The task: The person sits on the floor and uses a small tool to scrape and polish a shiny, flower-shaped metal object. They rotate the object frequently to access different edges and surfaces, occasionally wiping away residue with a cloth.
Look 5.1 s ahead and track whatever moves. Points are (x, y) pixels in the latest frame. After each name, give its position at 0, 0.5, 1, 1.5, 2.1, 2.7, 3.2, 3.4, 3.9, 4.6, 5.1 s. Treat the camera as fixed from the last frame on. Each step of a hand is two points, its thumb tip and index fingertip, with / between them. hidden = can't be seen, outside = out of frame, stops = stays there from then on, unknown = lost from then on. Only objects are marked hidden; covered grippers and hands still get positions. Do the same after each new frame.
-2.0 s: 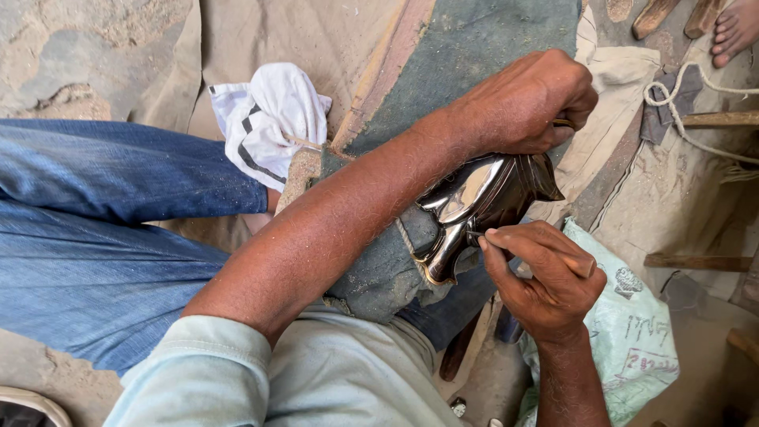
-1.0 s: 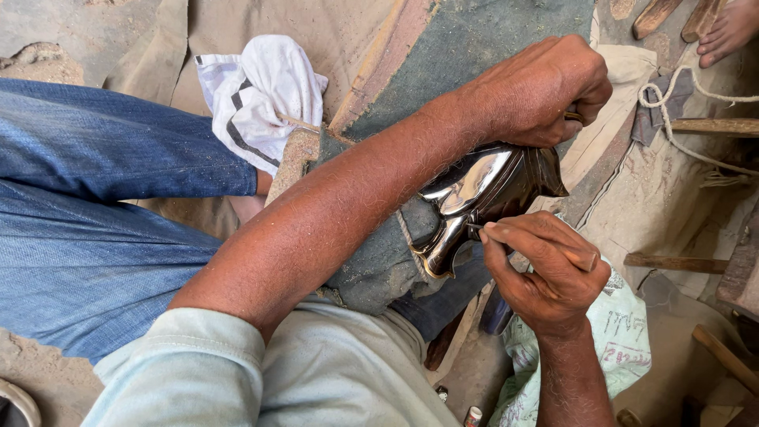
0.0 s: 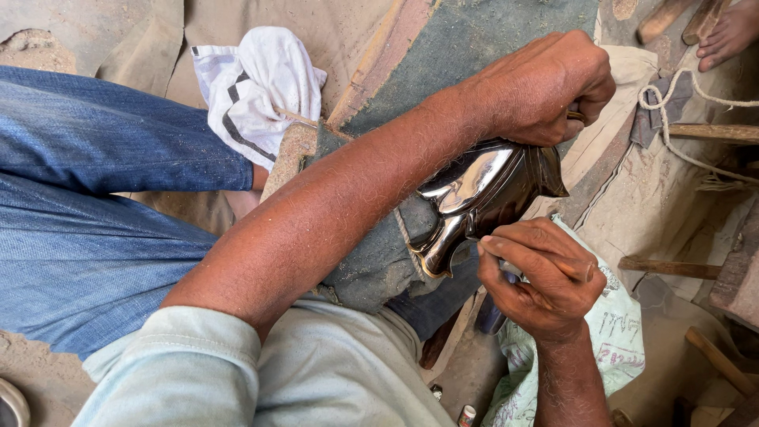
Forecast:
shiny flower-shaped metal object: (496, 178) (497, 178) (497, 178) (496, 179) (492, 182) (502, 181) (502, 182) (500, 186) (487, 169) (490, 186) (477, 182)
small scraping tool with wooden handle: (528, 253) (525, 246) (525, 242) (525, 251) hidden hidden hidden hidden hidden (568, 284) (560, 233)
left hand: (571, 121)/(578, 116) (571, 121)/(577, 115) (572, 117)/(579, 116) (572, 117)/(573, 115) (568, 119)/(573, 120) (575, 124)/(577, 119) (576, 125)/(577, 118) (575, 122)/(578, 119) (614, 70)/(580, 88) (561, 140)/(559, 118) (548, 131)/(528, 111)
right hand: (481, 245)/(489, 241) (481, 236)/(492, 230) (480, 234)/(492, 228) (477, 244)/(486, 240) (558, 369)/(595, 360) (599, 354)/(620, 328) (611, 371)/(621, 335) (638, 375)/(644, 335) (623, 384)/(621, 340) (540, 274)/(560, 269) (526, 227)/(550, 216)

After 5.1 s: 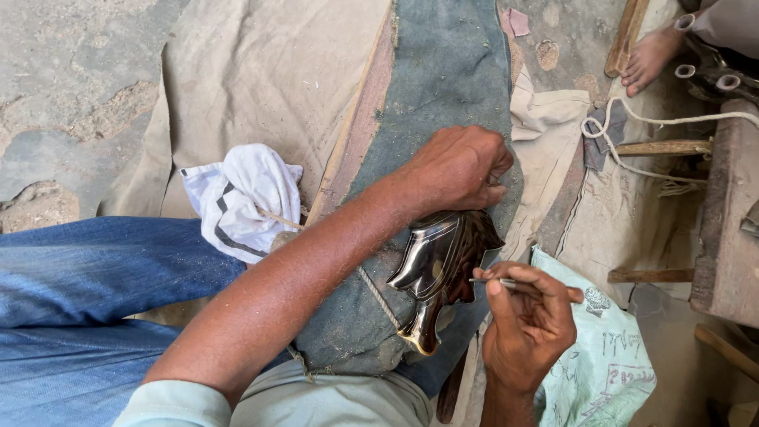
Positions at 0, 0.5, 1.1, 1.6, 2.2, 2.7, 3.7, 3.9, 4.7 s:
shiny flower-shaped metal object: (446, 246) (443, 237) (451, 244) (447, 258) (425, 265) (464, 245) (434, 218) (428, 210) (413, 226)
small scraping tool with wooden handle: (524, 287) (472, 356) (453, 355) (461, 337) (512, 324) (479, 336) (523, 299) (523, 284) (503, 261)
left hand: (496, 192)/(475, 180) (522, 154)/(465, 174) (539, 142)/(467, 183) (503, 207)/(474, 185) (478, 195)/(436, 190) (502, 166)/(477, 148) (463, 160)/(421, 136) (472, 156)/(428, 131) (466, 165)/(451, 155)
right hand: (494, 285)/(511, 273) (426, 337)/(453, 344) (423, 335)/(437, 343) (425, 328)/(438, 327) (474, 313)/(509, 297) (441, 309)/(457, 288) (499, 294)/(512, 277) (498, 278)/(512, 271) (473, 249)/(486, 240)

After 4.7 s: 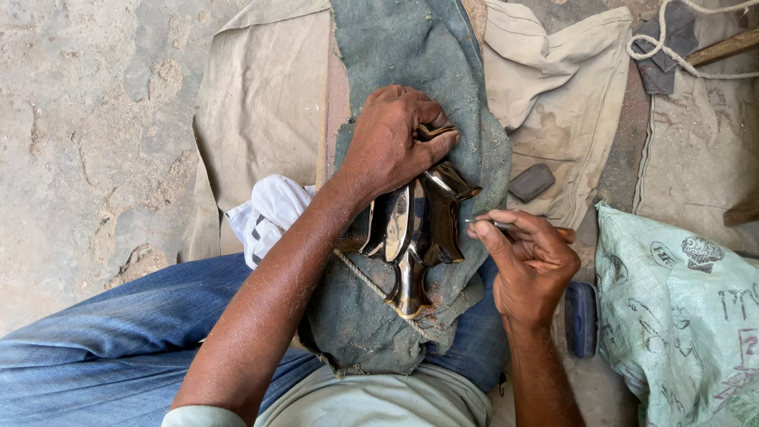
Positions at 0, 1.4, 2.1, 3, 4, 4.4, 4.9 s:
shiny flower-shaped metal object: (416, 213) (413, 214) (409, 214) (410, 212) (420, 212) (410, 212) (360, 255)
small scraping tool with wooden handle: (518, 228) (503, 215) (498, 228) (511, 234) (518, 241) (513, 275) (502, 275)
left hand: (453, 138)/(437, 132) (445, 140)/(446, 127) (441, 137)/(443, 127) (439, 135)/(443, 125) (451, 131)/(453, 119) (429, 126)/(425, 123) (306, 193)/(306, 189)
right hand: (482, 223)/(494, 209) (471, 212)/(479, 202) (464, 225)/(471, 218) (478, 240)/(484, 231) (477, 247)/(485, 240) (485, 269)/(494, 263) (466, 276)/(477, 271)

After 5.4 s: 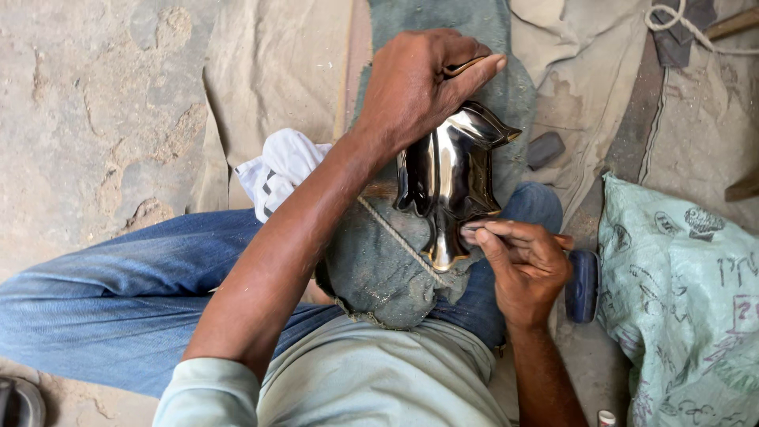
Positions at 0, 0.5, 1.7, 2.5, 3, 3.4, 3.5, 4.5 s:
shiny flower-shaped metal object: (451, 164) (450, 162) (447, 164) (438, 154) (446, 170) stops
small scraping tool with wooden handle: (516, 236) (506, 229) (502, 229) (491, 219) (501, 243) (498, 242) (498, 242) (497, 235)
left hand: (497, 61)/(483, 55) (495, 67)/(475, 73) (497, 65)/(475, 73) unknown
right hand: (482, 233)/(492, 224) (475, 227)/(483, 220) (469, 233)/(474, 225) (467, 234)/(485, 207) (471, 245)/(478, 232) (464, 247)/(468, 237) (464, 246)/(468, 236) (464, 237)/(468, 227)

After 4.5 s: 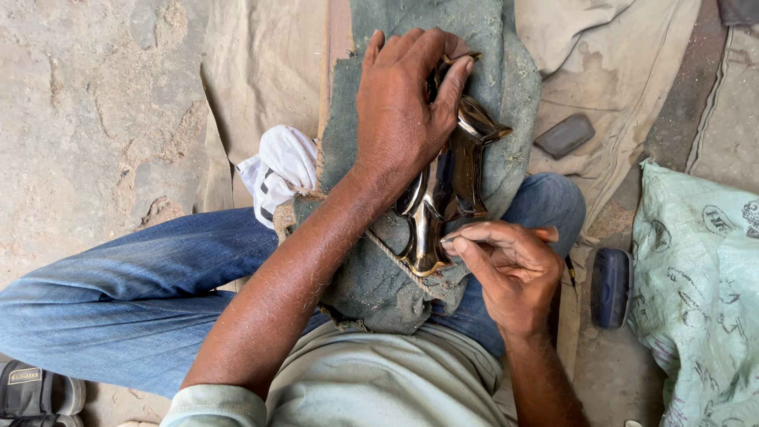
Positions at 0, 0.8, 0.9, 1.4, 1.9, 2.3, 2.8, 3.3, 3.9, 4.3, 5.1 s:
shiny flower-shaped metal object: (444, 167) (451, 165) (451, 166) (450, 162) (360, 214) (352, 245) (354, 250) (352, 252) (354, 260) (370, 301) (366, 299)
small scraping tool with wooden handle: (498, 238) (502, 234) (502, 235) (528, 250) (520, 299) (522, 270) (520, 269) (524, 278) (522, 314) (541, 264) (527, 273)
left hand: (466, 62)/(454, 53) (473, 62)/(459, 51) (473, 62)/(460, 49) (475, 60)/(452, 44) (326, 184)/(280, 140) (324, 276)/(278, 213) (326, 282)/(273, 231) (324, 275)/(265, 230) (321, 274)/(264, 237) outside/(272, 317) (331, 372)/(292, 308)
right hand: (460, 241)/(465, 230) (457, 232)/(466, 220) (457, 236)/(466, 223) (499, 248)/(504, 238) (477, 284)/(484, 276) (479, 269)/(489, 256) (475, 263)/(481, 249) (478, 275)/(482, 262) (482, 289)/(491, 285) (497, 253)/(506, 243) (487, 261)/(496, 255)

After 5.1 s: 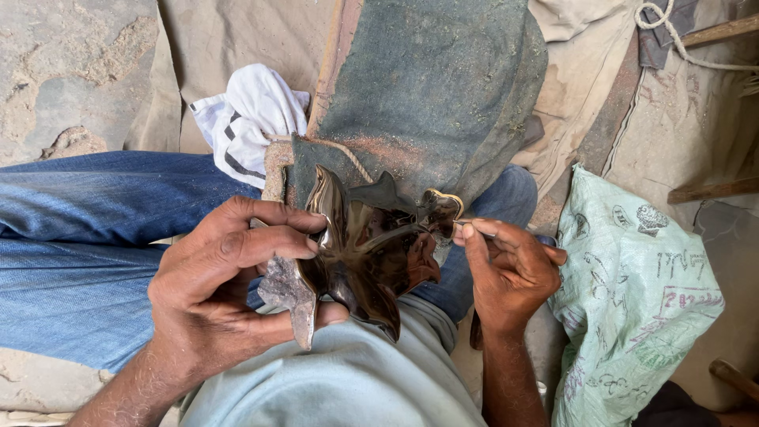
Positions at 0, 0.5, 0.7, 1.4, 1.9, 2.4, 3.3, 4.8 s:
shiny flower-shaped metal object: (362, 251) (363, 248) (361, 241) (388, 227) (393, 227) (404, 247) (397, 265) (432, 104)
small scraping tool with wooden handle: (508, 238) (499, 259) (500, 277) (508, 235) (505, 237) (504, 261) (503, 250) (509, 233)
left hand: (340, 314)/(308, 244) (336, 307)/(306, 240) (336, 302)/(315, 240) (319, 289)/(363, 246) (315, 283)/(358, 236) (369, 334)/(378, 260) (379, 354)/(364, 291) (450, 38)/outside
right hand: (470, 227)/(481, 220) (463, 244)/(473, 243) (471, 257)/(479, 259) (470, 235)/(482, 225) (468, 239)/(481, 234) (473, 247)/(484, 241) (470, 232)/(482, 226) (465, 225)/(488, 216)

